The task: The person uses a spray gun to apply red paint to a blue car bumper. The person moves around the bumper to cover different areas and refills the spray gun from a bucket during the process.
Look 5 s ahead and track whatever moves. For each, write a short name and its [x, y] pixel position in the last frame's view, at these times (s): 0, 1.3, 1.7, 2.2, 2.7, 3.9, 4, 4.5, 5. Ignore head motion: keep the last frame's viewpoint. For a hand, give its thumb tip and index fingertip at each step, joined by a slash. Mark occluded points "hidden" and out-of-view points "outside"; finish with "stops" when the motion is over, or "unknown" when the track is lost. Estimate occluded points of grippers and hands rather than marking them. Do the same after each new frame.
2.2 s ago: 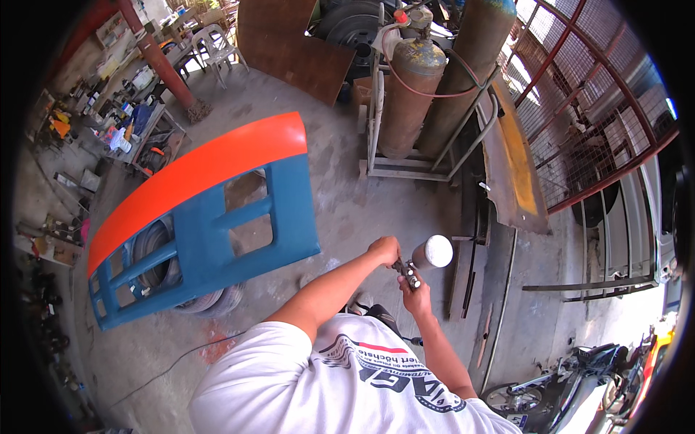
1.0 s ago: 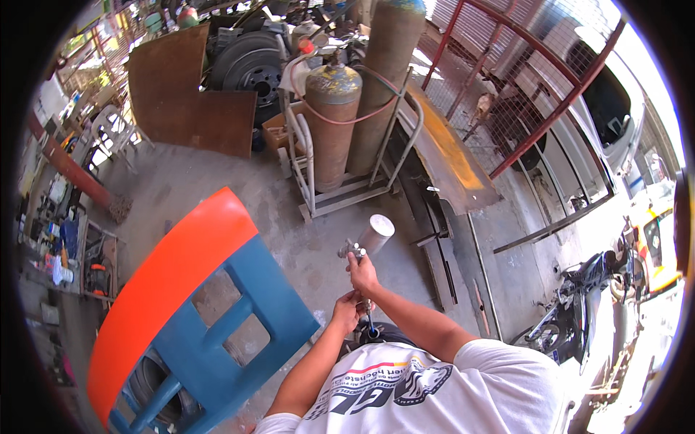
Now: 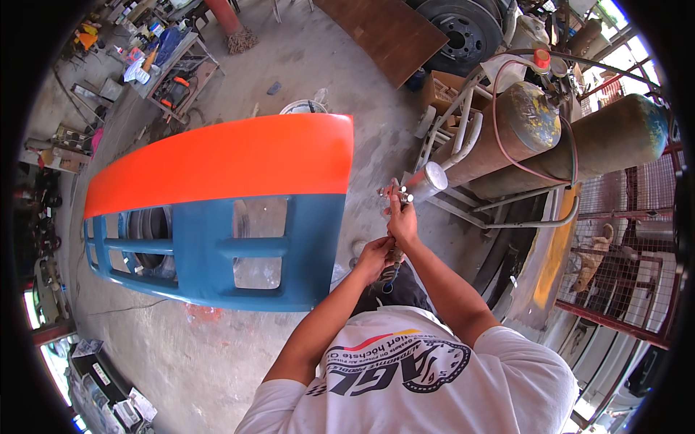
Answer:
metal spray gun with paint cup: [405, 193] [378, 106] [400, 113] [337, 121] [393, 135] [393, 165] [382, 165] [309, 171] [385, 180]
blue air hose with inline filter: [388, 282] [404, 226] [410, 233] [389, 238] [402, 248] [387, 279] [384, 279] [357, 284] [377, 293]
left hand: [391, 239]/[399, 242] [398, 258]/[396, 261] [400, 270]/[396, 276] [394, 276]/[393, 278] [392, 284]/[391, 287] [369, 309]/[368, 310] [367, 310]/[366, 311] [357, 315]/[358, 316] [357, 318]/[358, 319]
right hand: [393, 197]/[392, 197] [369, 108]/[366, 116] [386, 119]/[386, 120] [330, 126]/[330, 131] [381, 137]/[379, 140] [375, 169]/[377, 163] [367, 171]/[366, 168] [299, 180]/[300, 180] [373, 184]/[368, 182]

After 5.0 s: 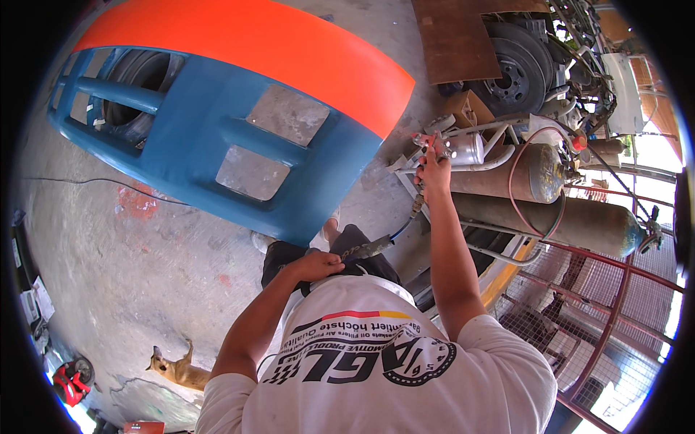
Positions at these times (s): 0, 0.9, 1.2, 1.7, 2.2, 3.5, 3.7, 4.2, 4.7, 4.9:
metal spray gun with paint cup: [442, 150] [436, 96] [463, 121] [430, 74] [460, 96] [448, 159] [461, 166] [441, 140] [447, 153] [440, 136]
blue air hose with inline filter: [371, 248] [388, 212] [410, 210] [399, 191] [426, 182] [357, 242] [365, 246] [342, 242] [338, 235] [339, 232]
left hand: [343, 267]/[338, 269] [372, 251]/[365, 253] [386, 245]/[380, 247] [389, 237]/[385, 241] [407, 236]/[401, 228] [269, 284]/[271, 273] [265, 282]/[265, 277] [248, 278]/[250, 274] [243, 269]/[244, 267] [246, 270]/[247, 267]
right hand: [430, 147]/[424, 143] [424, 94]/[419, 96] [449, 116]/[445, 115] [417, 72]/[414, 74] [447, 90]/[445, 92] [436, 150]/[433, 146] [453, 158]/[444, 153] [431, 136]/[421, 140] [430, 146]/[435, 149] [427, 132]/[426, 134]

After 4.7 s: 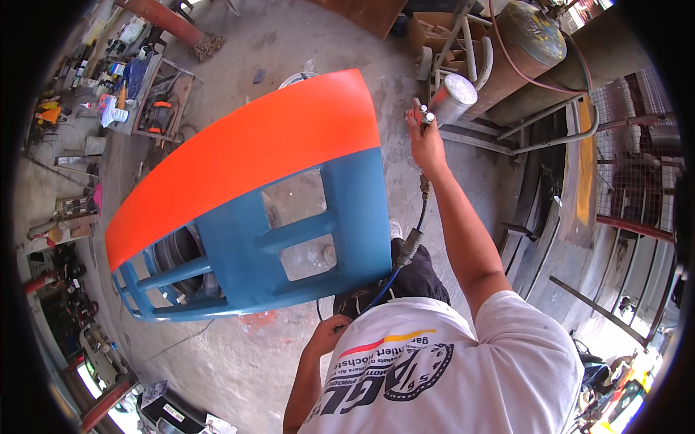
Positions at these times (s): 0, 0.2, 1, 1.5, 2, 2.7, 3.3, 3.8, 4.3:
metal spray gun with paint cup: [433, 112] [412, 105] [402, 86] [418, 75] [456, 146] [468, 199] [277, 342] [230, 381] [186, 388]
blue air hose with inline filter: [407, 250] [407, 245] [414, 222] [404, 205] [420, 255] [414, 290] [352, 360] [302, 376] [240, 366]
left hand: [350, 327]/[351, 324] [353, 326]/[353, 323] [364, 317]/[362, 304] [364, 315]/[361, 300] [354, 321]/[357, 321] [350, 352]/[349, 344] [351, 403]/[355, 397] [315, 403]/[317, 398] [266, 404]/[268, 400]
right hand: [412, 122]/[421, 117] [397, 114]/[400, 113] [387, 97]/[392, 92] [401, 81]/[401, 79] [443, 147]/[445, 151] [454, 198]/[458, 200] [283, 352]/[282, 346] [235, 387]/[236, 383] [193, 394]/[189, 388]

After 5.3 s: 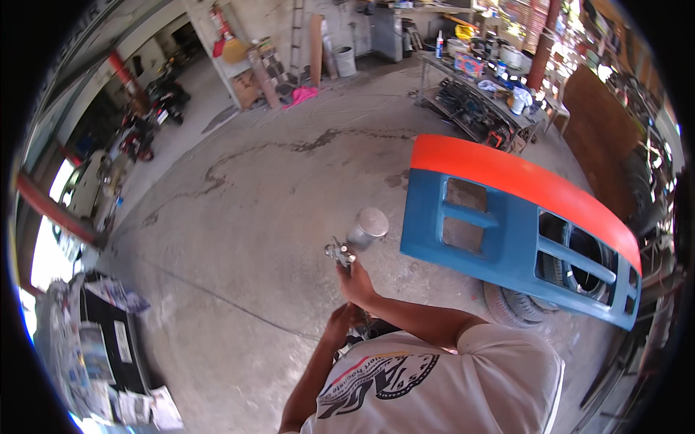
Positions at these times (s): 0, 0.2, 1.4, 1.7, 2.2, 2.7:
metal spray gun with paint cup: [349, 247] [323, 199] [279, 89] [255, 88] [233, 82] [220, 81]
blue air hose with inline filter: [353, 334] [321, 287] [263, 110] [245, 106] [224, 94] [211, 88]
left hand: [348, 302]/[359, 305] [313, 251]/[325, 259] [257, 103]/[259, 106] [240, 103]/[247, 106] [222, 92]/[226, 93] [209, 86]/[212, 88]
right hand: [338, 267]/[344, 249] [310, 216]/[319, 199] [266, 93]/[273, 94] [247, 93]/[252, 93] [227, 87]/[229, 88] [213, 85]/[217, 86]

